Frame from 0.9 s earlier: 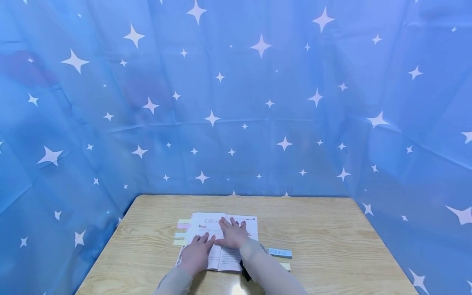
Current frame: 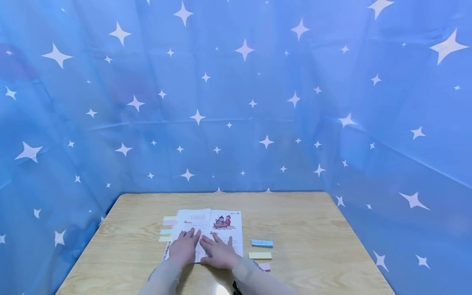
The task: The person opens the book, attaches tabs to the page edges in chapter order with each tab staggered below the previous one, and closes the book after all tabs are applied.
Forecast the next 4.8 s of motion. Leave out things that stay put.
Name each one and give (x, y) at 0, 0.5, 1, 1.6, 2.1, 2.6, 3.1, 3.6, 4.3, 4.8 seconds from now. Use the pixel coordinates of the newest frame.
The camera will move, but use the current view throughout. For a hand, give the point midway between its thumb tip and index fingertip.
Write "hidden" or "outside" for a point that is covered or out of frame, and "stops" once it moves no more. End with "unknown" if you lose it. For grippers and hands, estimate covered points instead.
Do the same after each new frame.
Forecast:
blue sticky tab pad: (262, 243) (262, 243) (262, 243) (262, 243) (262, 243) (262, 244) (262, 243) (262, 243) (254, 237) (250, 233)
left hand: (202, 240) (201, 239) (210, 234) (237, 233) (256, 240) (259, 244) (259, 245) (258, 244) (252, 235) (247, 232)
right hand: (205, 252) (208, 269) (229, 270) (242, 274) (245, 276) (248, 277) (248, 280) (248, 279) (248, 279) (250, 268)

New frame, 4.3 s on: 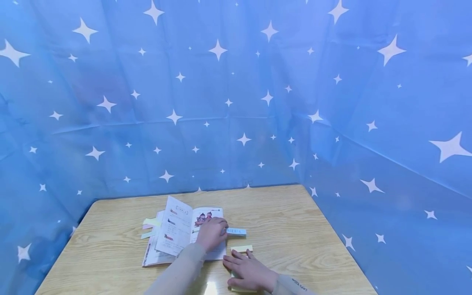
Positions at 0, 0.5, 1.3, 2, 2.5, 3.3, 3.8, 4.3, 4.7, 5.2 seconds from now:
blue sticky tab pad: (235, 232) (231, 228) (224, 223) (224, 225) (224, 226) (223, 228) (241, 260) outside (244, 293) (244, 278)
blue tab with handwriting: hidden hidden hidden (224, 224) (224, 225) (228, 223) (235, 221) (237, 222) (237, 224) (235, 227)
yellow sticky tab pad: (242, 289) (242, 289) (242, 289) (242, 289) (242, 289) (242, 289) (242, 289) (242, 289) (246, 285) (245, 272)
left hand: (233, 231) (228, 228) (222, 225) (222, 226) (222, 226) (221, 229) (236, 259) (242, 294) (240, 294) (238, 281)
right hand: (230, 272) (232, 262) (239, 222) (237, 223) (237, 224) (244, 221) (250, 219) (252, 221) (251, 223) (251, 226)

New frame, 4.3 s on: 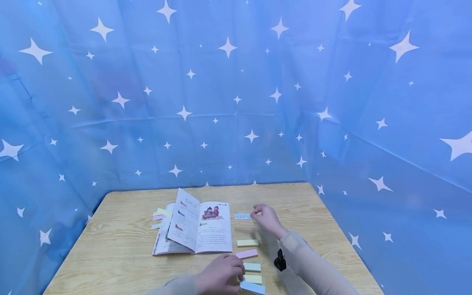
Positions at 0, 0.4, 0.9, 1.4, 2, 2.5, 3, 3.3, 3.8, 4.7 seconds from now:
blue sticky tab pad: (252, 288) (251, 284) (251, 272) (252, 270) (253, 261) stops
blue tab with handwriting: (243, 216) (243, 218) (242, 221) (241, 226) (238, 231) (234, 238) stops
yellow sticky tab pad: (252, 279) (251, 277) (250, 264) (250, 260) stops
green sticky tab pad: (251, 266) (251, 266) (250, 259) (250, 254) (248, 254) (248, 254) (248, 254) (248, 254) hidden hidden
left hand: (248, 285) (245, 285) (243, 273) (244, 267) (237, 249) (231, 242) (234, 245) stops
right hand: (258, 216) (257, 218) (257, 221) (257, 226) (252, 231) (250, 238) (251, 240) (249, 240) (235, 242) (234, 242)

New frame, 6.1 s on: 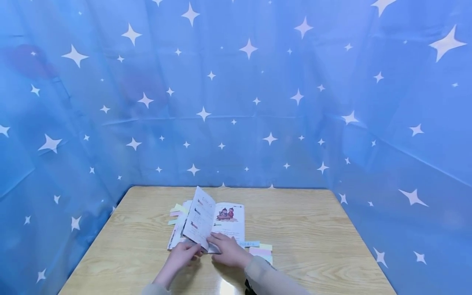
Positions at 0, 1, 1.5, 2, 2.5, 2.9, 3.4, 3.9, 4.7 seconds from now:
pink illustrated book: (210, 225) (211, 223) (212, 223) (211, 221) (217, 220) (224, 220) (226, 219) (226, 221) (221, 223)
left hand: (206, 250) (170, 240) (188, 230) (192, 231) (205, 223) (222, 222) (238, 234) (238, 235) (233, 239)
right hand: (214, 249) (213, 249) (212, 250) (212, 247) (216, 247) (228, 252) (241, 252) (238, 250) (230, 255)

